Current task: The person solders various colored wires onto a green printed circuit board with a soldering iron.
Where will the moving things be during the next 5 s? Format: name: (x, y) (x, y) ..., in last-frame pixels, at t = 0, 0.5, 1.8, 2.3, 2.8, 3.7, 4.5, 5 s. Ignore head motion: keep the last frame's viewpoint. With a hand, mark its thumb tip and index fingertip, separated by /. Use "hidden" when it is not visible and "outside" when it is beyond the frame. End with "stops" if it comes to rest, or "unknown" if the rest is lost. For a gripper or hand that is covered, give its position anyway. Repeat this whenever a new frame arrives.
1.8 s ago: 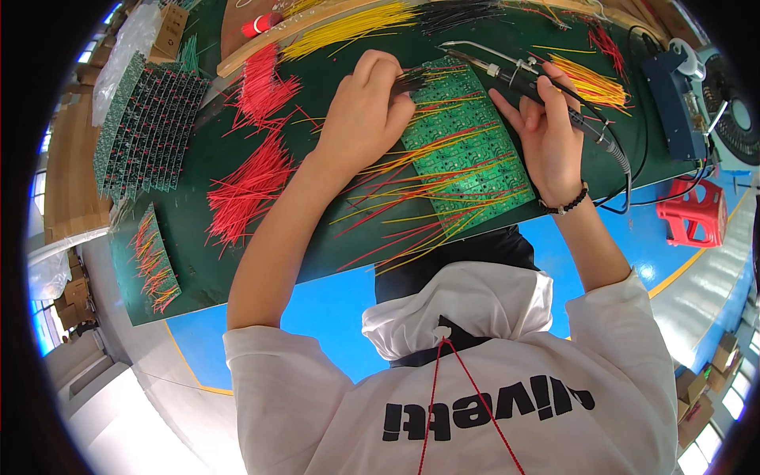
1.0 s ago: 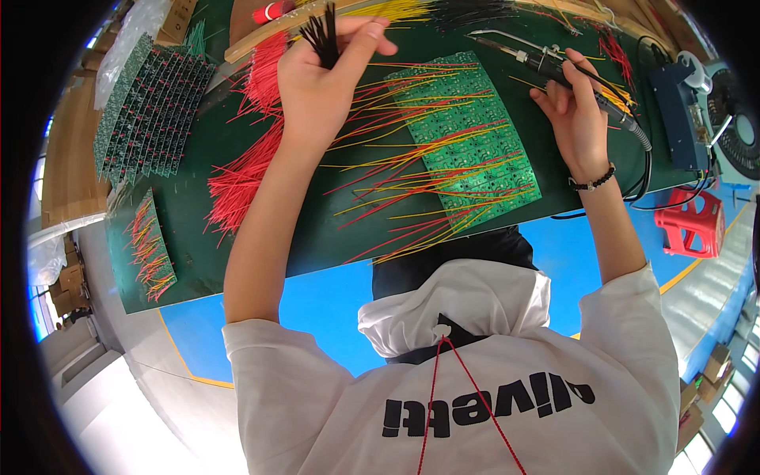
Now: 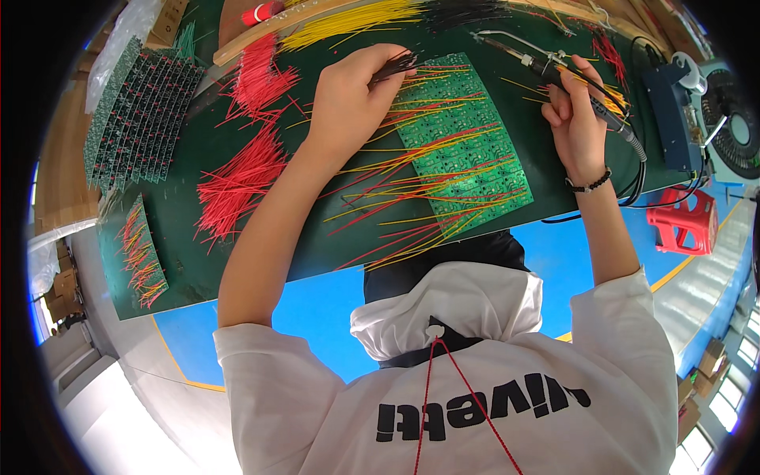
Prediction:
soldering iron with solder feed tube: (560, 78) (562, 78) (547, 101) hidden hidden hidden (544, 102) (547, 99)
bundle of black wires: (393, 68) (400, 86) (409, 96) stops
left hand: (399, 68)/(403, 54) (412, 69)/(413, 53) (420, 93)/(421, 78) (418, 94)/(419, 78) (417, 96)/(418, 81) stops
right hand: (565, 78)/(571, 58) (570, 77)/(575, 60) (563, 90)/(552, 66) unknown

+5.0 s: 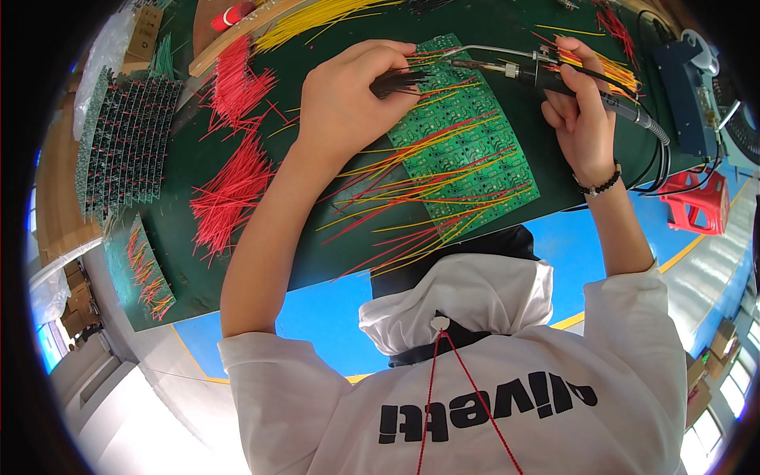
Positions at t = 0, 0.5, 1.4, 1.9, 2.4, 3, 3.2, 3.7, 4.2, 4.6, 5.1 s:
soldering iron with solder feed tube: (551, 80) (554, 77) (558, 73) (556, 72) (556, 71) (559, 72) (562, 64) (572, 53) (571, 56) (571, 67) (561, 73)
bundle of black wires: (394, 82) (395, 82) (326, 41) (274, 53) (242, 52) (231, 29) (281, 41) (400, 51) (413, 75) stops
left hand: (406, 83)/(397, 70) (407, 85)/(398, 69) (337, 36)/(344, 45) (300, 25)/(298, 40) (259, 18)/(269, 44) (255, 19)/(263, 23) (327, 23)/(323, 26) (412, 47)/(403, 37) (418, 65)/(418, 51) (422, 67)/(419, 57) (421, 68)/(419, 57)

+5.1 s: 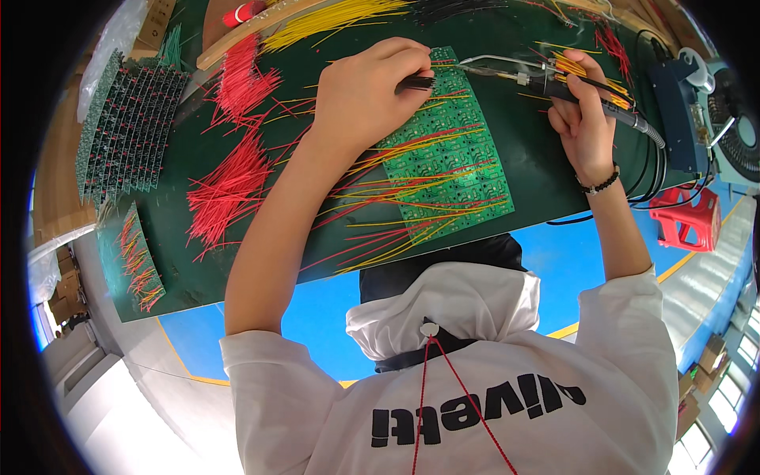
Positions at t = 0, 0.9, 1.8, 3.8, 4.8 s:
soldering iron with solder feed tube: (556, 88) (557, 87) (568, 77) (578, 70) (514, 115)
bundle of black wires: (414, 83) (415, 83) (383, 54) (341, 132) (348, 129)
left hand: (422, 78)/(420, 67) (421, 82)/(422, 72) (396, 43)/(401, 39) (352, 125)/(346, 119) (354, 126)/(345, 115)
right hand: (572, 77)/(564, 55) (575, 75)/(563, 50) (585, 73)/(581, 53) (598, 67)/(589, 56) (533, 99)/(519, 69)

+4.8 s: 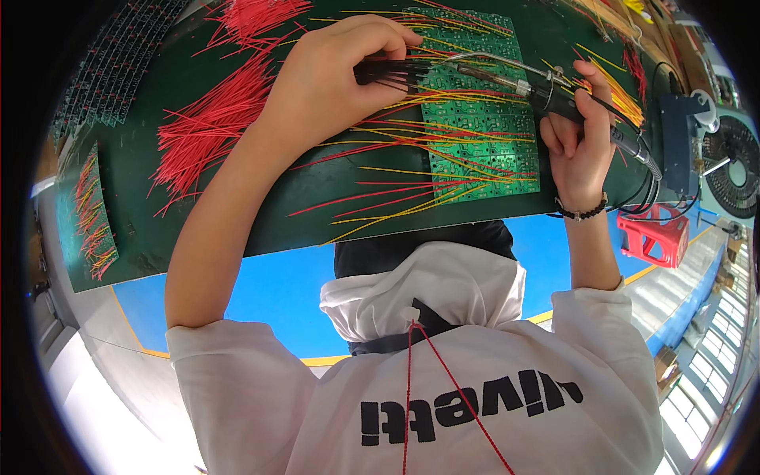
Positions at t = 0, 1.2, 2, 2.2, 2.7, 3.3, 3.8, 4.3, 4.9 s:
soldering iron with solder feed tube: (559, 104) (555, 103) (559, 106) (560, 106) (562, 102) (564, 105) (574, 101) (575, 102) (582, 105)
bundle of black wires: (385, 72) (381, 73) (383, 74) (382, 74) (383, 78) (381, 80) outside (273, 14) (377, 63)
left hand: (390, 72)/(389, 56) (395, 72)/(393, 56) (388, 69)/(388, 58) (390, 70)/(387, 58) (388, 75)/(386, 60) (396, 82)/(387, 61) outside outside/(334, 4) (404, 54)/(412, 34)
right hand: (582, 95)/(574, 65) (579, 93)/(564, 62) (584, 95)/(570, 64) (586, 96)/(572, 63) (590, 93)/(573, 60) (594, 96)/(576, 59) (601, 94)/(586, 63) (598, 94)/(589, 66) (604, 105)/(603, 78)

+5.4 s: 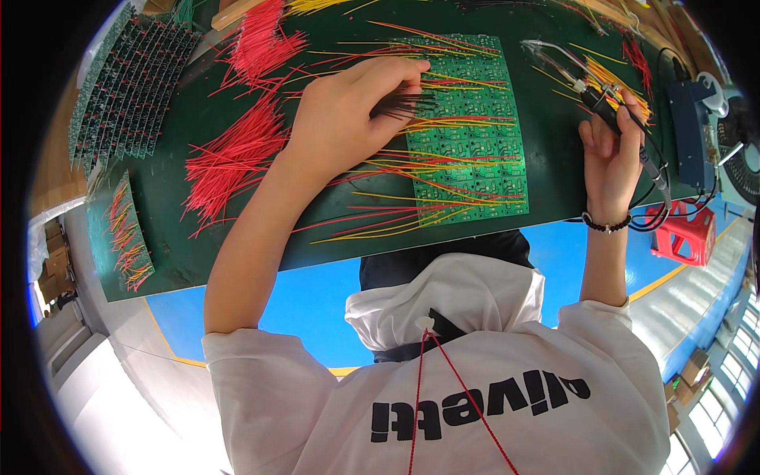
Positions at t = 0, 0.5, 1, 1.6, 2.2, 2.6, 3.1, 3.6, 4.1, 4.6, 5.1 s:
soldering iron with solder feed tube: (603, 109) (574, 125) (563, 127) stops
bundle of black wires: (398, 106) (401, 115) stops
left hand: (406, 94)/(406, 86) (405, 100)/(408, 92) (411, 105)/(404, 93) (401, 102)/(404, 94) (402, 103)/(403, 92) (402, 106)/(402, 95) (404, 106)/(405, 98) (406, 105)/(404, 97) (406, 104)/(404, 96) (405, 108)/(406, 100) (411, 111)/(407, 100)
right hand: (622, 112)/(621, 92) (601, 115)/(585, 82) (586, 112)/(572, 81) (581, 115)/(569, 83) (581, 117)/(572, 86) stops

